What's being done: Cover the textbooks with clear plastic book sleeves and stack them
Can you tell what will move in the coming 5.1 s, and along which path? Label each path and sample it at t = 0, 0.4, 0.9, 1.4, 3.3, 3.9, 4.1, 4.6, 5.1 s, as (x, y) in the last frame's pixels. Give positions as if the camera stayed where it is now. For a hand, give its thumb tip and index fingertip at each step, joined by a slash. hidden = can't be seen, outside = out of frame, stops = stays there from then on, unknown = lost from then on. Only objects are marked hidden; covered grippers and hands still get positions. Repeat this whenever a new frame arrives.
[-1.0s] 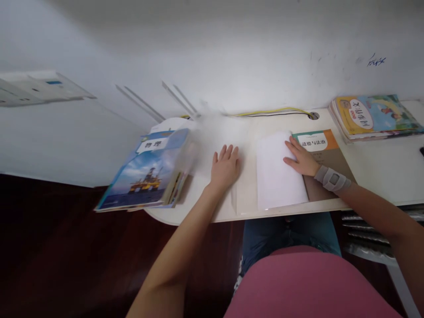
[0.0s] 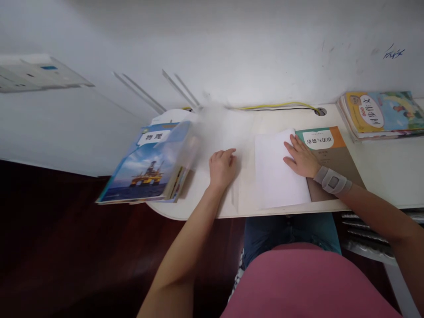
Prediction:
clear plastic book sleeve: (282, 170) (281, 170) (283, 170) (283, 171) (298, 160) (296, 165) (296, 166) (295, 164) (296, 162)
left hand: (233, 158)/(235, 151) (232, 158)/(235, 153) (232, 159)/(235, 154) (233, 158)/(230, 146) (268, 157)/(270, 157) (294, 165)/(289, 148) (280, 161)/(273, 147) (263, 135)/(262, 138) (261, 136)/(259, 132)
right hand: (285, 159)/(284, 142) (282, 160)/(285, 142) (284, 189)/(288, 165) (281, 207)/(285, 173) unknown

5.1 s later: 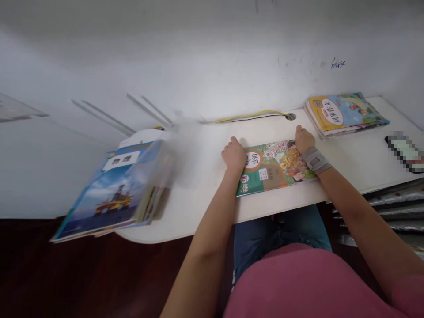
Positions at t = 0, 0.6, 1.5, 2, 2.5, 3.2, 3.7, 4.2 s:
left hand: (237, 145)/(234, 141) (274, 154)/(264, 145) (261, 155)/(257, 147) (244, 155)/(238, 153) (244, 147)/(242, 139) (242, 147)/(240, 147) (242, 148)/(239, 146) (249, 151)/(254, 145)
right hand: (299, 135)/(296, 132) (299, 132)/(297, 129) (283, 151)/(282, 142) (286, 148)/(285, 143) (287, 146)/(285, 142) (296, 137)/(298, 141) (293, 135)/(300, 143) (281, 146)/(278, 139)

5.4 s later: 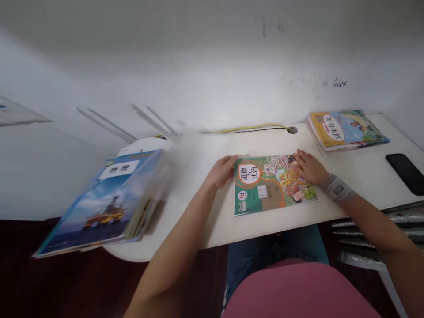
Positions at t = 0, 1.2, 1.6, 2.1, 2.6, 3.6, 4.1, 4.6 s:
green illustrated ethics textbook: (274, 184) (326, 130) (334, 128) (343, 126) stops
clear plastic book sleeve: (274, 184) (326, 130) (334, 128) (343, 126) stops
clear plastic book sleeve: hidden hidden hidden hidden (195, 166) (262, 136) (257, 173) (271, 191)
left hand: (242, 158)/(241, 167) (296, 135)/(291, 137) unknown
right hand: (295, 168)/(294, 155) (390, 176)/(394, 173) (392, 177)/(395, 174) (394, 177)/(398, 174) (348, 171)/(349, 162) (254, 193)/(269, 163) (321, 186)/(313, 177) (310, 203)/(308, 188)

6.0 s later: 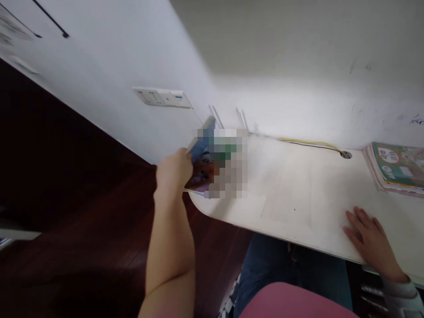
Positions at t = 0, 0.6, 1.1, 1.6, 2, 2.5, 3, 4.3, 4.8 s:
clear plastic book sleeve: (311, 201) (311, 201) (311, 201) (311, 201) (311, 201) (311, 201) (311, 201) (323, 198) (322, 199)
blue physics textbook: (200, 146) (324, 180) (307, 195) (284, 186) (286, 187) (285, 186) (296, 187) (299, 193) (300, 195)
left hand: (192, 157)/(189, 158) (300, 173)/(303, 169) (285, 188)/(285, 186) (263, 186)/(263, 182) (266, 192)/(261, 183) (267, 194)/(262, 185) (315, 219)/(316, 190) (338, 227)/(340, 211) (336, 236)/(342, 222)
right hand: (347, 230)/(347, 214) (351, 227)/(344, 213) (353, 226)/(346, 213) (351, 227)/(345, 213) (328, 226)/(324, 213) (300, 231)/(299, 215) (309, 224)/(308, 204) (338, 240)/(350, 217) (335, 239)/(352, 217)

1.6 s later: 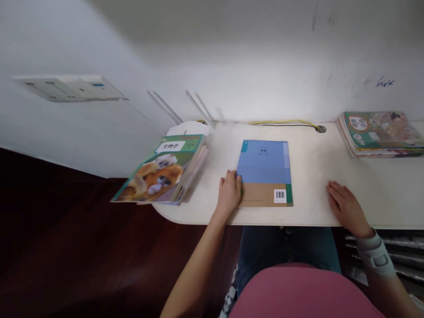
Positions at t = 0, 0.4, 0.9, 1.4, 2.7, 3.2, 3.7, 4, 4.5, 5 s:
blue physics textbook: (264, 172) (265, 173) (263, 172) (273, 172) (281, 176) (283, 178) (284, 178) stops
left hand: (240, 177)/(240, 173) (243, 183)/(237, 174) (245, 185)/(238, 177) (293, 202)/(293, 172) (319, 201)/(319, 186) (318, 210)/(322, 195) (318, 203)/(320, 192) (319, 205)/(322, 193) (311, 196)/(307, 177) (313, 199)/(310, 181)
right hand: (330, 198)/(324, 186) (309, 203)/(305, 191) (284, 214)/(281, 198) (290, 206)/(287, 188) (319, 213)/(328, 190) (317, 213)/(330, 189) (317, 213)/(327, 190) (319, 212)/(329, 189) (332, 217)/(338, 198) (331, 210)/(339, 193)

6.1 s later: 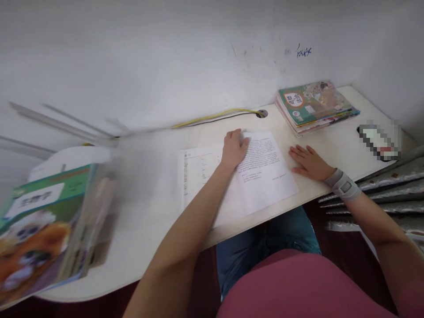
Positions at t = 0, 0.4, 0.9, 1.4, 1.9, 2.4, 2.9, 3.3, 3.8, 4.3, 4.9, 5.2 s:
clear plastic book sleeve: (252, 177) (252, 175) (252, 173) (252, 174) (247, 176) (243, 178) stops
blue physics textbook: (238, 180) (237, 178) (239, 175) (240, 176) (240, 178) (239, 179) (242, 180) (240, 180) (241, 179) (244, 177) (238, 164) (255, 167)
left hand: (246, 138)/(240, 129) (243, 132)/(243, 134) (245, 131)/(246, 131) (247, 130)/(246, 129) (207, 178)/(198, 165) (199, 190)/(183, 175) (200, 190)/(183, 176) (199, 192)/(186, 176) (201, 192)/(190, 175) (194, 184)/(189, 174) (213, 158)/(222, 130) (231, 176)/(225, 156)

